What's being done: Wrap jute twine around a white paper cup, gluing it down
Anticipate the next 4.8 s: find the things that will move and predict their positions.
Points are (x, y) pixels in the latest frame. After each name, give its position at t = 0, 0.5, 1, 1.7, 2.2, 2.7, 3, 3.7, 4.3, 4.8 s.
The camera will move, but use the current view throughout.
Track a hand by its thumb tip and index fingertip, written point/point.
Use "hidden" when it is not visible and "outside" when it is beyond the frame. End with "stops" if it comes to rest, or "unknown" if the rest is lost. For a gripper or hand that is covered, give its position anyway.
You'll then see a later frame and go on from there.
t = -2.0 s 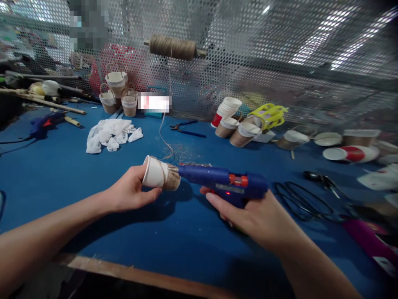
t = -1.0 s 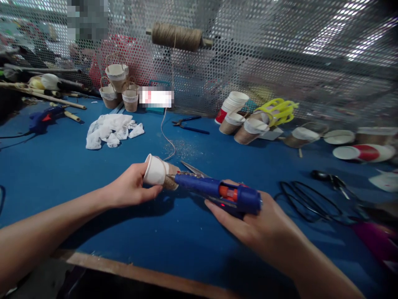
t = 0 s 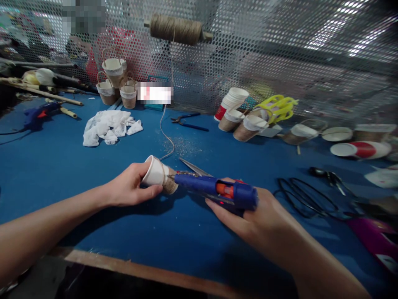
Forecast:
blue hot glue gun: (220, 193) (219, 193) (220, 188) (221, 183) (222, 183) (221, 185) (222, 187) (218, 192) (222, 194) (224, 192)
left hand: (163, 188)/(173, 177) (164, 187)/(173, 180) (162, 187)/(168, 184) (159, 175)/(162, 190) (159, 173)/(167, 186) (159, 173)/(167, 184) (159, 172)/(167, 184) (160, 167)/(171, 178) (159, 167)/(172, 175) (157, 175)/(166, 183)
right hand: (208, 198)/(211, 200) (210, 198)/(209, 203) (208, 195)/(212, 205) (208, 194)/(219, 204) (209, 194)/(217, 202) (209, 196)/(221, 206) (209, 196)/(215, 204) (210, 196)/(209, 203) (212, 198)/(210, 206) unknown

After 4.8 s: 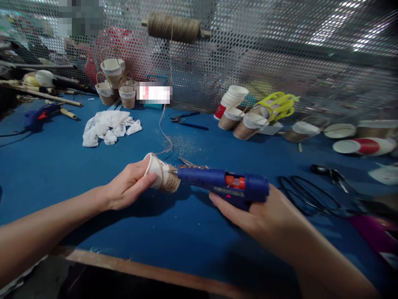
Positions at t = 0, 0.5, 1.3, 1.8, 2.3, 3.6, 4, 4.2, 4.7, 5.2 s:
white paper cup partly wrapped in twine: (162, 174) (161, 173) (162, 174) (165, 164) (167, 166) (171, 199) (163, 180) stops
blue hot glue gun: (223, 190) (226, 188) (230, 160) (233, 144) (213, 145) stops
left hand: (155, 174)/(165, 183) (156, 167)/(165, 177) (154, 170)/(167, 178) (154, 175)/(167, 180) (155, 180)/(170, 180) (163, 199)/(163, 212) (158, 163)/(160, 182) (159, 165)/(160, 183) (156, 171)/(158, 190) (150, 177)/(155, 195)

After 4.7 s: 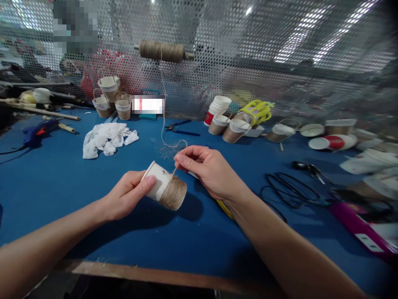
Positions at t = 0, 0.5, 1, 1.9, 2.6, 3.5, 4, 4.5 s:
white paper cup partly wrapped in twine: (165, 187) (165, 186) (160, 177) (157, 167) (162, 176) (155, 176) (158, 172) (157, 169)
blue hot glue gun: (205, 152) (205, 152) (205, 152) (205, 152) (205, 152) (209, 144) (210, 167) (212, 180)
left hand: (157, 177)/(159, 195) (152, 183)/(157, 200) (148, 168)/(155, 184) (150, 164)/(163, 164) (165, 178)/(168, 173) (158, 168)/(159, 176) (161, 171)/(166, 170) (160, 175)/(164, 170)
right hand: (174, 156)/(176, 161) (170, 163)/(171, 166) (171, 158)/(170, 164) (168, 168)/(170, 154) (174, 190)/(174, 170) (210, 155)/(211, 149) (195, 180)/(192, 183) (195, 188)/(198, 192)

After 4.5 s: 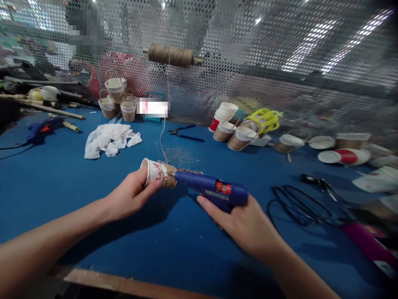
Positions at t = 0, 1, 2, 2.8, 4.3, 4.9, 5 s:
blue hot glue gun: (217, 190) (211, 203) (207, 208) (218, 203) stops
right hand: (198, 197)/(201, 201) (199, 205)/(200, 208) (199, 210)/(204, 219) (204, 204)/(206, 210) stops

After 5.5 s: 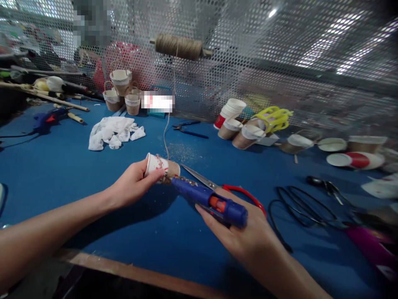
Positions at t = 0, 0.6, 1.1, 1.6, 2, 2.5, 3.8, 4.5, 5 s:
white paper cup partly wrapped in twine: (162, 169) (161, 170) (162, 169) (165, 171) (168, 172) (168, 174) (170, 190) (171, 191) (173, 196)
blue hot glue gun: (213, 203) (210, 206) (217, 202) (223, 196) (230, 169) (213, 152) hidden hidden hidden
strand of jute twine: (165, 133) (165, 133) (165, 133) (165, 133) (165, 133) (165, 133) (175, 129) (177, 129) (179, 130)
right hand: (201, 206)/(203, 208) (200, 208)/(204, 215) (203, 204)/(206, 206) (205, 197)/(209, 199) (212, 180)/(219, 190) (209, 155)/(210, 153) (195, 149)/(194, 157) (191, 151)/(194, 160) (191, 153)/(194, 164)

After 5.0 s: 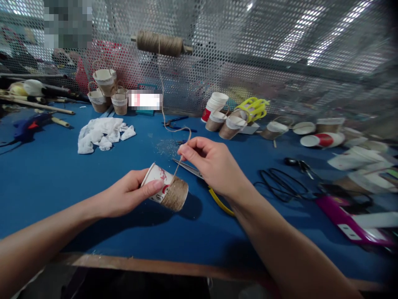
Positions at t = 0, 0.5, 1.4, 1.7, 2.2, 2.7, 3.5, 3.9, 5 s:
white paper cup partly wrapped in twine: (165, 188) (164, 185) (165, 187) (165, 186) (152, 167) (153, 167) (152, 164) (155, 162) (158, 166)
strand of jute twine: (165, 125) (163, 127) (160, 128) (159, 128) (152, 127) stops
left hand: (164, 181)/(170, 189) (162, 183)/(167, 191) (160, 187)/(159, 197) (158, 188)/(156, 198) (151, 154)/(158, 159) (153, 156)/(160, 158) (146, 149)/(155, 154) (153, 155)/(160, 155) (157, 167)/(161, 164)
right hand: (179, 146)/(182, 156) (176, 148)/(179, 159) (170, 154)/(174, 165) (167, 160)/(171, 170) (167, 155)/(170, 151) (162, 171)/(163, 153) (163, 169)/(162, 152) (167, 167)/(164, 150) (171, 176)/(171, 157)

